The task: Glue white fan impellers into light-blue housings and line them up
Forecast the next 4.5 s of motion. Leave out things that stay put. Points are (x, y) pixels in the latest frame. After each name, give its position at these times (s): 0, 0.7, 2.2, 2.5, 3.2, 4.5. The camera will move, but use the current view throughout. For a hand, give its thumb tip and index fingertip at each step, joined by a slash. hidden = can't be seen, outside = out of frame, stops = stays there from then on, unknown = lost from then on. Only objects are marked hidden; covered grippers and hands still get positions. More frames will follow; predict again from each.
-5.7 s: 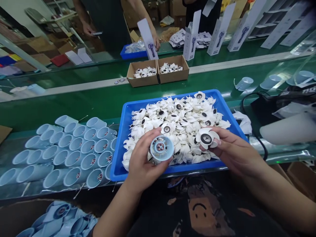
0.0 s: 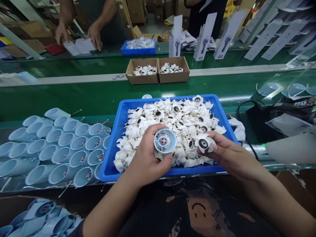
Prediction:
white glue dispenser with black tape: (294, 147) hidden hidden hidden outside (312, 143)
light-blue fan housing: (165, 142) (185, 159) hidden hidden hidden hidden
light-blue fan housing: (57, 114) (57, 114) (56, 106) outside (205, 166) (161, 139)
left hand: (171, 153)/(167, 127) (190, 163)/(192, 143) (61, 100)/(54, 98) outside (217, 183)/(215, 159) (177, 149)/(165, 128)
right hand: (211, 144)/(204, 138) (189, 155)/(187, 158) unknown

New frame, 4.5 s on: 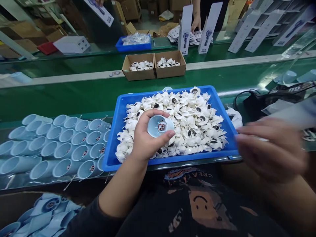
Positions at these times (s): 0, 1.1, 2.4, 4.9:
light-blue fan housing: (160, 126) (164, 130) (194, 149) hidden
left hand: (176, 134)/(162, 116) (178, 136)/(168, 118) (194, 160)/(197, 133) (102, 124)/(96, 122)
right hand: (229, 138)/(227, 134) (223, 134)/(216, 131) (225, 143)/(211, 136) unknown

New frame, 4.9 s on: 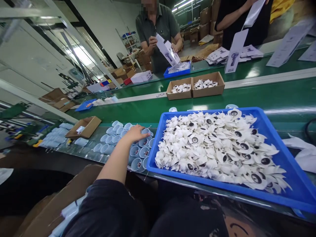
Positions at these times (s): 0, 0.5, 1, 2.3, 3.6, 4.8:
light-blue fan housing: (147, 133) (145, 112) (249, 193) (192, 153) (221, 174) hidden
left hand: (149, 132)/(145, 130) (148, 116)/(144, 107) outside/(265, 186) (205, 164)/(198, 145) (229, 188)/(229, 163) (147, 142)/(152, 132)

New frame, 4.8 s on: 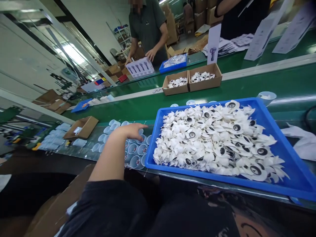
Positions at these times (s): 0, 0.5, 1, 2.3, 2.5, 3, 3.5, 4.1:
light-blue fan housing: (140, 132) (140, 120) (254, 187) (189, 147) (188, 147) (190, 147) (187, 143) (218, 162)
white fan impeller: hidden hidden hidden hidden (226, 166) (226, 167) (236, 153) (226, 162)
left hand: (144, 140)/(149, 129) (140, 123)/(138, 113) (283, 228)/(272, 176) (205, 157)/(195, 137) (203, 157)/(194, 137) (205, 158)/(196, 139) (200, 152)/(189, 134) (223, 173)/(224, 151)

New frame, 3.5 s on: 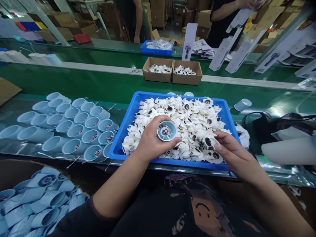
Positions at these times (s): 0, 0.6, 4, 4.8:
white glue dispenser with black tape: (291, 152) hidden hidden outside
light-blue fan housing: (167, 131) (195, 150) hidden hidden
light-blue fan housing: hidden hidden (216, 174) (206, 163)
white fan impeller: (208, 142) (202, 149) hidden hidden
left hand: (179, 140)/(171, 121) (197, 159)/(202, 139) (230, 204)/(228, 163) (215, 182)/(216, 150)
right hand: (215, 144)/(210, 137) (205, 153)/(200, 145) unknown

